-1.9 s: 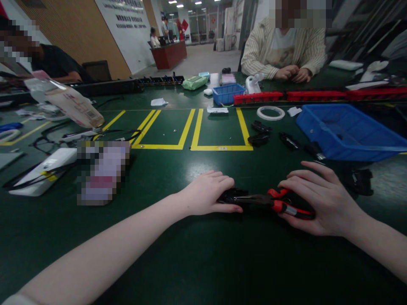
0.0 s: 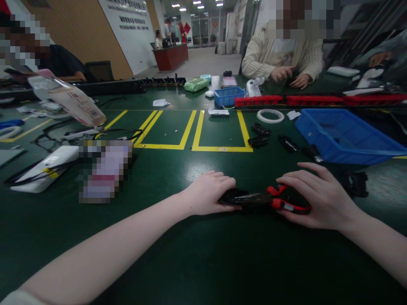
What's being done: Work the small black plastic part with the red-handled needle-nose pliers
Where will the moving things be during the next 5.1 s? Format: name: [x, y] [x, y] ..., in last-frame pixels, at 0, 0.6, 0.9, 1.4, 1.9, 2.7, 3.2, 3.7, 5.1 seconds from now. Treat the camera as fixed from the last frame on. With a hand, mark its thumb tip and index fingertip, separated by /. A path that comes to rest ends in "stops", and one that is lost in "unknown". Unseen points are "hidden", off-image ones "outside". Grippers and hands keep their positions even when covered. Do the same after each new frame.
left hand: [241, 211]/[230, 196] [239, 208]/[232, 193] [242, 216]/[231, 195] [244, 213]/[231, 195] [245, 217]/[231, 196] [242, 212]/[230, 196] [242, 211]/[230, 196] [243, 212]/[230, 195] [240, 214]/[233, 188]
right hand: [280, 204]/[275, 185] [284, 203]/[281, 179] [282, 201]/[279, 178] [282, 204]/[277, 183] [278, 215]/[278, 187] [279, 206]/[273, 185] [279, 208]/[274, 188] [281, 206]/[277, 188] [281, 205]/[285, 181]

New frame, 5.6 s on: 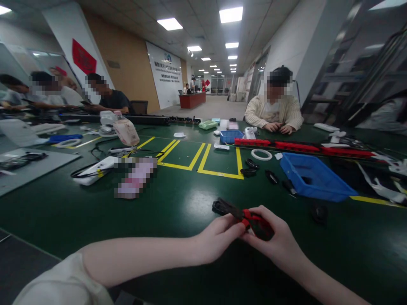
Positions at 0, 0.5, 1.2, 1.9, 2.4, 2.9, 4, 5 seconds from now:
red-handled needle-nose pliers: [248, 219] [247, 218] [244, 227] [247, 230] [255, 218] [257, 209] [251, 216] [250, 216]
left hand: [252, 225]/[259, 227] [242, 217]/[249, 225] [250, 236]/[248, 227] [252, 250]/[255, 237] unknown
right hand: [244, 230]/[245, 219] [259, 209]/[241, 226] [255, 220]/[222, 243] [257, 232]/[231, 245] [256, 227]/[255, 202] [259, 219]/[260, 196] [255, 224]/[254, 201] [256, 225]/[253, 203]

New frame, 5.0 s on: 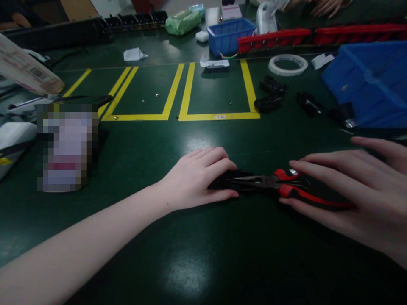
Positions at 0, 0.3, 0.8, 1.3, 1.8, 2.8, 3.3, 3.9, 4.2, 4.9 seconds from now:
red-handled needle-nose pliers: [280, 184] [288, 181] [283, 187] [296, 182] [293, 182] [295, 185] [297, 183] [293, 180] [293, 181] [297, 182]
small black plastic part: [229, 181] [229, 182] [229, 182] [231, 184] [237, 188] [239, 188] [236, 184] [229, 177] stops
left hand: [238, 195]/[233, 171] [240, 197]/[234, 172] [238, 196]/[236, 172] [242, 204]/[239, 164] [236, 181]/[242, 176] [247, 199]/[256, 174] [240, 206]/[254, 160] [237, 194]/[230, 171] [239, 197]/[231, 172] [236, 193]/[229, 170]
right hand: [290, 194]/[292, 164] [295, 192]/[300, 165] [294, 195]/[294, 169] [301, 193]/[307, 165] [297, 197]/[292, 173] [297, 199]/[289, 178] [298, 200]/[294, 177] [298, 195]/[300, 167] [296, 195]/[298, 169] [300, 197]/[302, 169]

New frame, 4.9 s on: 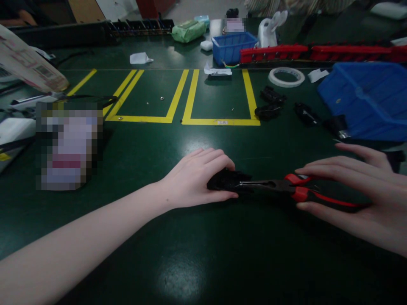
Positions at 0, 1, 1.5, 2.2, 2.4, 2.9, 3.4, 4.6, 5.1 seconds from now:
red-handled needle-nose pliers: [294, 187] [296, 187] [288, 188] [287, 182] [290, 171] [290, 175] [288, 170] [298, 167] [298, 167]
small black plastic part: [230, 181] [228, 181] [228, 184] [234, 185] [237, 184] [238, 190] [232, 193] [233, 184] [233, 183]
left hand: [237, 196]/[231, 174] [236, 194]/[236, 172] [231, 190]/[230, 183] [232, 192]/[238, 187] [229, 186]/[240, 186] [233, 198]/[238, 195] [224, 203]/[232, 196] [227, 191]/[232, 185] [226, 190]/[231, 183]
right hand: [298, 202]/[299, 175] [301, 200]/[301, 174] [296, 202]/[294, 177] [287, 193]/[293, 169] [288, 183]/[295, 159] [283, 186]/[289, 161] [285, 184]/[287, 153] [240, 189]/[238, 190] [243, 187]/[238, 187]

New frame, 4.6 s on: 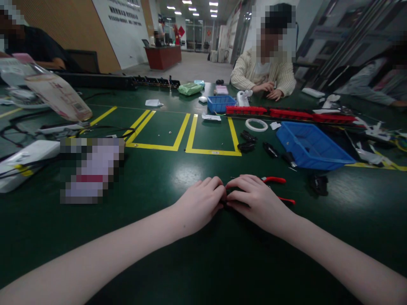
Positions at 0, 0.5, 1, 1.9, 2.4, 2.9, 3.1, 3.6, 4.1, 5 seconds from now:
small black plastic part: [225, 197] [225, 197] [224, 198] [211, 174] [211, 171] [224, 180] [223, 182] [228, 185] [225, 189] [222, 189]
left hand: [220, 203]/[224, 199] [220, 203]/[223, 197] [222, 204]/[223, 200] [211, 176]/[213, 172] [216, 179]/[216, 161] [227, 190]/[226, 171] [229, 193]/[229, 175] [229, 198]/[232, 176] [232, 202]/[234, 183] [233, 203]/[231, 184]
right hand: [230, 200]/[229, 201] [231, 199]/[228, 199] [234, 206]/[227, 204] [237, 198]/[231, 192] [225, 187]/[223, 188] [239, 188]/[242, 195] [235, 189]/[235, 194] [242, 186]/[237, 188] [241, 192]/[235, 194] [237, 194]/[232, 195]

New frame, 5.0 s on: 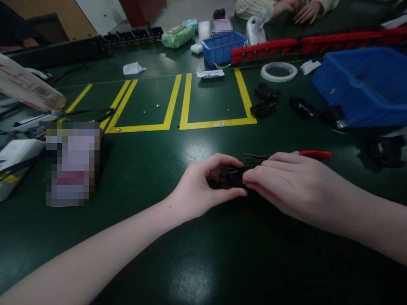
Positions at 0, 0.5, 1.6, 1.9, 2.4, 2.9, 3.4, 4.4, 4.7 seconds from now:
red-handled needle-nose pliers: [296, 156] [282, 160] [280, 174] [279, 176] [280, 179] [282, 177] [287, 174] [281, 176] [282, 175]
small black plastic part: [230, 177] [221, 168] [231, 179] [233, 182] [236, 183] [236, 184] [237, 183] [235, 185] [234, 187]
left hand: [247, 195]/[243, 168] [237, 176]/[229, 165] [245, 190]/[249, 166] [248, 193]/[252, 168] [249, 197]/[253, 170] [249, 197]/[255, 166] [248, 197]/[260, 162] [249, 199]/[253, 184] [250, 200]/[255, 187]
right hand: [253, 183]/[246, 184] [275, 171]/[278, 148] [269, 182]/[274, 164] [271, 185]/[271, 165] [270, 185]/[274, 171] [275, 180]/[277, 171] [282, 173]/[282, 169] [282, 174]/[280, 175] [283, 175]/[281, 175]

